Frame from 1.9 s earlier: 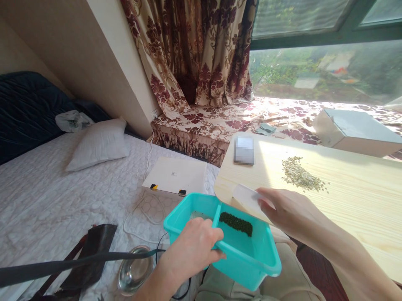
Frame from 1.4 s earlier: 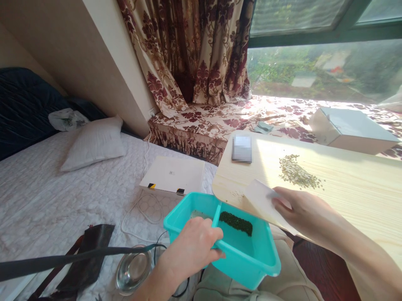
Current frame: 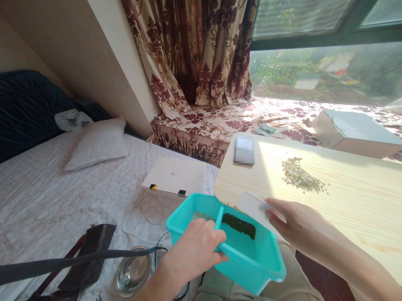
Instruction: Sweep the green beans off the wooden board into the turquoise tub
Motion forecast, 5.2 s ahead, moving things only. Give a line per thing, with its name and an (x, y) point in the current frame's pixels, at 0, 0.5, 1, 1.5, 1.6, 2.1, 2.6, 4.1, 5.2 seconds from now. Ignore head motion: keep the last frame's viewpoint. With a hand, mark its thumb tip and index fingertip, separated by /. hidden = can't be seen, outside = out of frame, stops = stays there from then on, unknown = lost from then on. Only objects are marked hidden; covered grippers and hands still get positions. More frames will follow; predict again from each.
turquoise two-compartment tub: (225, 239) (231, 242) (257, 255) (250, 246) (247, 244) (244, 244) (248, 247) (253, 252) (254, 253)
white plastic scraper card: (260, 213) (281, 209) (243, 200) (315, 199) (323, 188) (303, 178) (287, 180) (273, 171) (325, 214)
loose green beans: (300, 176) (300, 176) (300, 176) (300, 176) (300, 176) (300, 176) (295, 176) (285, 180) (292, 182)
left hand: (226, 258)/(215, 250) (232, 269)/(222, 258) (249, 270)/(248, 278) (252, 281)/(241, 266) (247, 276)/(238, 266) (244, 275)/(236, 262) (252, 279)/(240, 264) (256, 282)/(242, 263) (254, 277)/(243, 261)
right hand: (270, 208)/(267, 213) (281, 205)/(283, 212) (253, 202)/(252, 211) (326, 197)/(315, 200) (341, 190)/(327, 193) (317, 184)/(309, 187) (298, 189)/(294, 191) (283, 174)/(274, 174) (333, 225)/(327, 226)

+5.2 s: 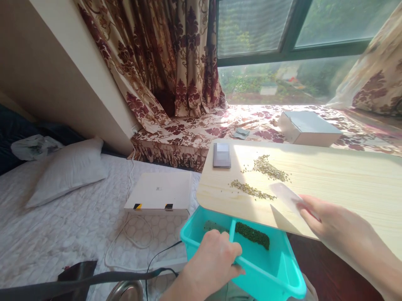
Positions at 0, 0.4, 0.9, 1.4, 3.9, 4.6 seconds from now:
turquoise two-compartment tub: (240, 251) (239, 251) (240, 251) (226, 247) (212, 241) (239, 254)
white plastic scraper card: (291, 200) (290, 214) (262, 208) (263, 211) (220, 196) (270, 203)
left hand: (243, 275)/(231, 262) (241, 275)/(231, 263) (244, 275)/(232, 262) (228, 270)/(217, 261) (215, 260)/(206, 254) (241, 279)/(229, 266)
right hand: (297, 208)/(295, 210) (296, 216)/(296, 222) (271, 215)/(269, 218) (271, 211)/(270, 215) (229, 194)/(230, 201) (275, 200)/(274, 202)

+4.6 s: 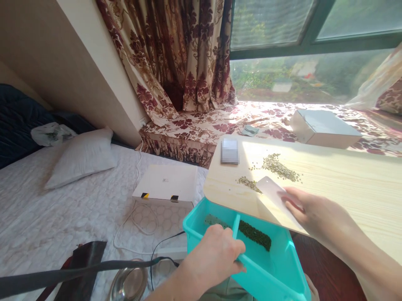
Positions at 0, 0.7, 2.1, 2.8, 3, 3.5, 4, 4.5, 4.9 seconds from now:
turquoise two-compartment tub: (243, 248) (248, 252) (222, 237) (221, 236) stops
white plastic scraper card: (279, 201) (263, 194) (268, 203) (263, 198) (258, 195) (253, 190) (273, 208) (262, 203) (253, 201)
left hand: (244, 272)/(233, 258) (247, 276)/(236, 261) (223, 256)/(212, 249) (222, 256)/(211, 249) (221, 256)/(212, 249) (220, 253)/(211, 248) stops
right hand: (284, 200)/(282, 201) (270, 194)/(269, 197) (272, 201)/(271, 203) (269, 196)/(267, 199) (265, 193)/(263, 197) (261, 188)/(257, 190) (278, 206)/(276, 208) (268, 201)/(265, 203) (261, 197)/(254, 197)

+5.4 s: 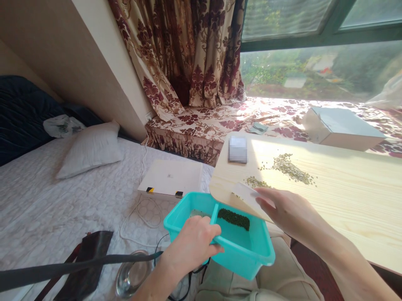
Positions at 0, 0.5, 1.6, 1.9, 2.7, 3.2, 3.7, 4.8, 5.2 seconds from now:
turquoise two-compartment tub: (219, 232) (216, 229) (242, 248) (237, 245) (221, 237) (221, 237) (219, 235) (212, 230) (206, 227)
white plastic scraper card: (252, 199) (259, 205) (277, 190) (264, 193) (264, 204) (265, 206) (264, 212) (242, 188) (244, 187)
loose green beans: (280, 175) (279, 176) (283, 175) (283, 174) (281, 176) (280, 176) (280, 177) (284, 171) (286, 169)
left hand: (221, 251)/(211, 242) (217, 248)/(208, 241) (242, 275)/(232, 260) (237, 270)/(228, 258) (222, 256)/(212, 249) (223, 256)/(212, 248) (221, 255)/(210, 246) (214, 246)/(204, 242) (209, 243)/(200, 238)
right hand: (260, 196)/(252, 194) (267, 203)/(261, 204) (284, 188)/(280, 192) (274, 191)/(269, 194) (275, 201)/(270, 204) (275, 202)/(268, 200) (272, 206)/(264, 205) (251, 186)/(249, 192) (254, 184)/(253, 192)

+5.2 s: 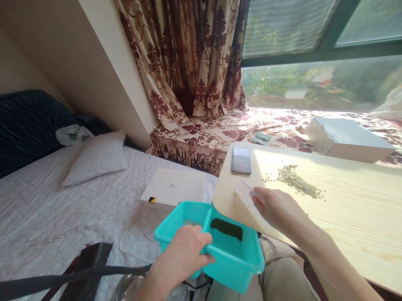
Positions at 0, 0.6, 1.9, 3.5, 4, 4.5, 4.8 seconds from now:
turquoise two-compartment tub: (210, 242) (206, 240) (230, 256) stops
white plastic scraper card: (249, 200) (234, 208) (276, 226) (279, 228) (287, 232) (287, 241) (280, 232)
loose green beans: (293, 182) (287, 189) stops
left hand: (212, 260)/(203, 254) (208, 256)/(200, 252) (233, 280)/(220, 268) (231, 274)/(220, 264) stops
right hand: (259, 197)/(259, 205) (246, 207)/(243, 213) (283, 219)/(288, 230) (287, 223)/(287, 230) (292, 224)/(292, 231) (291, 234)/(295, 242) (284, 226)/(288, 236)

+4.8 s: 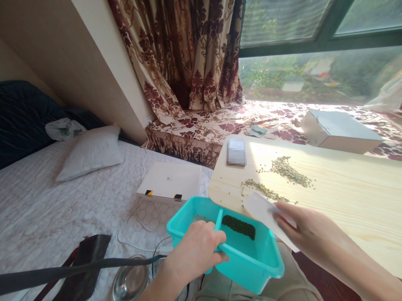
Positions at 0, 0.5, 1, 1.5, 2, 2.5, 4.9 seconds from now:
turquoise two-compartment tub: (224, 240) (225, 240) (220, 237) (206, 226) (198, 218) (225, 243) (231, 247)
white plastic scraper card: (271, 218) (267, 213) (252, 201) (238, 184) (218, 202) (284, 206) hidden
loose green beans: (279, 179) (279, 178) (281, 175) (285, 173) (277, 180) stops
left hand: (226, 258)/(216, 251) (225, 259)/(216, 251) (221, 256)/(212, 247) (208, 243)/(199, 236) (199, 235)/(193, 229) (223, 266)/(213, 254) (231, 272)/(221, 261)
right hand: (275, 213)/(278, 222) (272, 207)/(276, 216) (260, 197)/(261, 206) (244, 178)/(244, 185) (225, 197)/(228, 205) (287, 202)/(291, 208) unknown

